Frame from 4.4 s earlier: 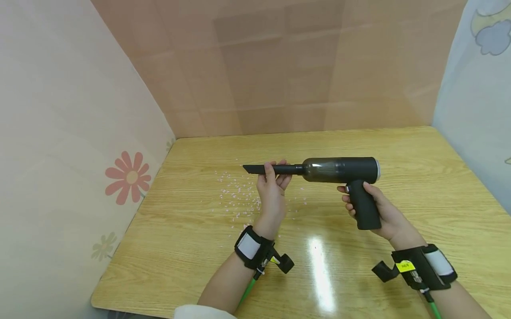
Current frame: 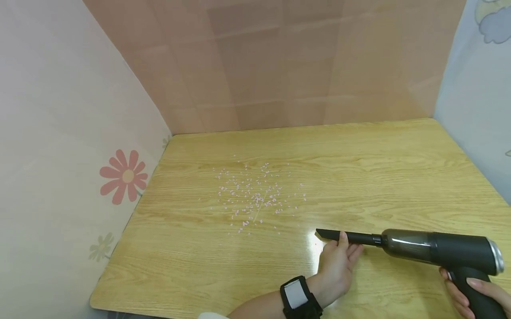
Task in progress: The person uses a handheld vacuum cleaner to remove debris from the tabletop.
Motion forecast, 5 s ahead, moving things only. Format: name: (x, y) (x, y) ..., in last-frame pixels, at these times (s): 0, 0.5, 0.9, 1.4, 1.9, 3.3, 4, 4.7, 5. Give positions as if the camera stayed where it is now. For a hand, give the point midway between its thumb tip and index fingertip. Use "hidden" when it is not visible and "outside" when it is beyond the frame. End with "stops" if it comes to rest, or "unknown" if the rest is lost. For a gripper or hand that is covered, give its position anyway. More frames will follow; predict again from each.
black handheld vacuum cleaner: (434, 248) (435, 258) (425, 250) (406, 240) (395, 235) (388, 225) (396, 228) (388, 227) (385, 225)
left hand: (351, 238) (351, 247) (347, 243) (335, 231) (328, 227) (327, 212) (336, 208) (332, 205) (331, 202)
right hand: (459, 281) (461, 290) (452, 286) (429, 270) (416, 264) (407, 257) (414, 262) (402, 259) (398, 257)

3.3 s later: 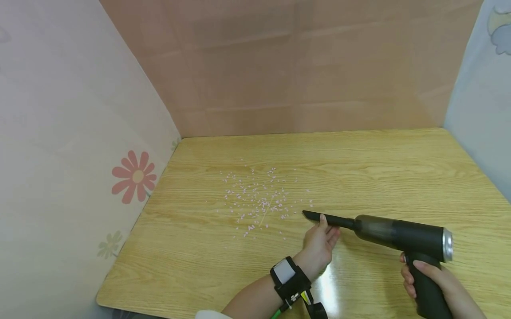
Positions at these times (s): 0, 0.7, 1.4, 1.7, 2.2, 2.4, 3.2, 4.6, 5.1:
black handheld vacuum cleaner: (396, 233) (405, 237) (397, 235) (393, 233) (385, 227) (382, 225) (379, 222) (369, 224) (366, 225)
left hand: (333, 218) (342, 215) (338, 211) (337, 208) (336, 204) (334, 202) (334, 197) (321, 205) (317, 207)
right hand: (416, 266) (423, 272) (411, 269) (406, 266) (397, 259) (393, 257) (387, 252) (384, 258) (382, 257)

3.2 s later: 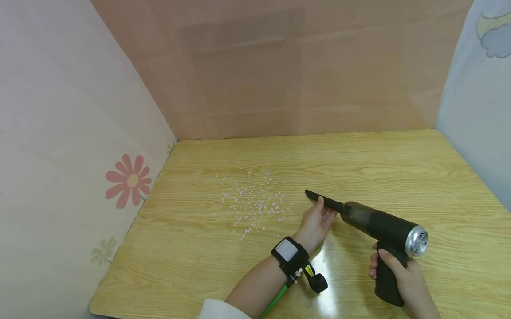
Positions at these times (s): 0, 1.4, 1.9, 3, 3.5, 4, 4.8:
black handheld vacuum cleaner: (374, 222) (365, 225) (362, 226) (358, 229) (353, 228) (353, 231) (349, 233)
left hand: (330, 198) (318, 207) (314, 209) (311, 214) (306, 214) (305, 217) (302, 222)
right hand: (383, 252) (380, 258) (378, 258) (377, 262) (372, 262) (375, 265) (372, 267)

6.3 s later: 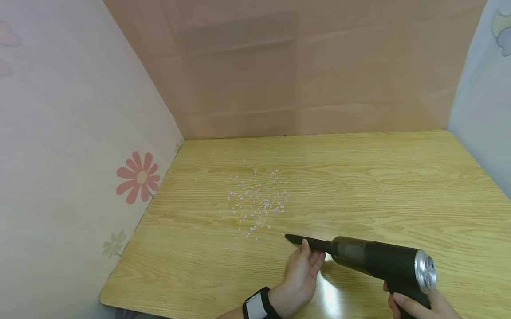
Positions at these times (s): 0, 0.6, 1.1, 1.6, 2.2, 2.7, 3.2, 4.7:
black handheld vacuum cleaner: (370, 256) (352, 250) (339, 245) (332, 241) (328, 241) (323, 238) (322, 237) (316, 241)
left hand: (316, 241) (302, 233) (293, 231) (288, 230) (285, 229) (280, 226) (280, 226) (275, 232)
right hand: (402, 295) (374, 287) (359, 277) (354, 273) (348, 275) (344, 273) (343, 272) (339, 274)

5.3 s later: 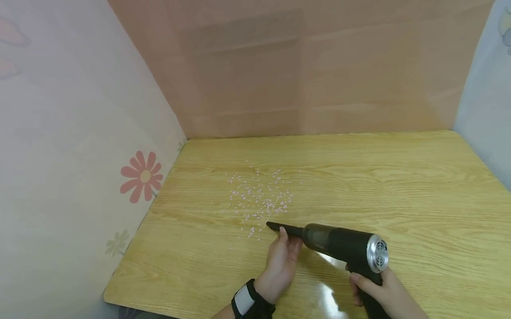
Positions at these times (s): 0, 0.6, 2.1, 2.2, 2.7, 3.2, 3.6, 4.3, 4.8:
black handheld vacuum cleaner: (335, 241) (348, 236) (349, 231) (348, 230) (346, 227) (354, 230) (353, 228) (348, 223) (351, 224)
left hand: (292, 228) (308, 217) (308, 211) (308, 210) (307, 208) (313, 209) (314, 207) (311, 202) (314, 203)
right hand: (355, 275) (367, 273) (363, 263) (363, 263) (359, 258) (366, 263) (365, 260) (357, 251) (360, 254)

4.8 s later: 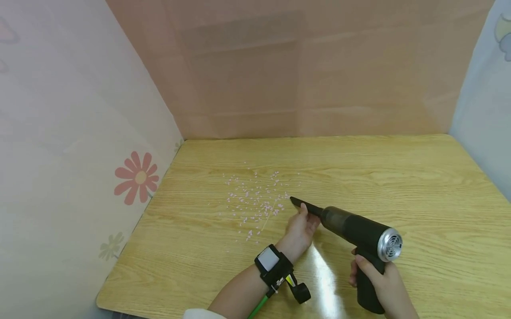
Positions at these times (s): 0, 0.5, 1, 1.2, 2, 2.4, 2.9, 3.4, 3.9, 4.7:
black handheld vacuum cleaner: (350, 227) (347, 224) (343, 223) (342, 222) (340, 224) (336, 225) (338, 224) (334, 218) (337, 218) (334, 214)
left hand: (313, 205) (311, 203) (308, 203) (307, 202) (306, 203) (303, 205) (306, 202) (302, 199) stops
right hand: (360, 257) (356, 255) (352, 253) (351, 252) (351, 254) (347, 253) (349, 253) (344, 249) stops

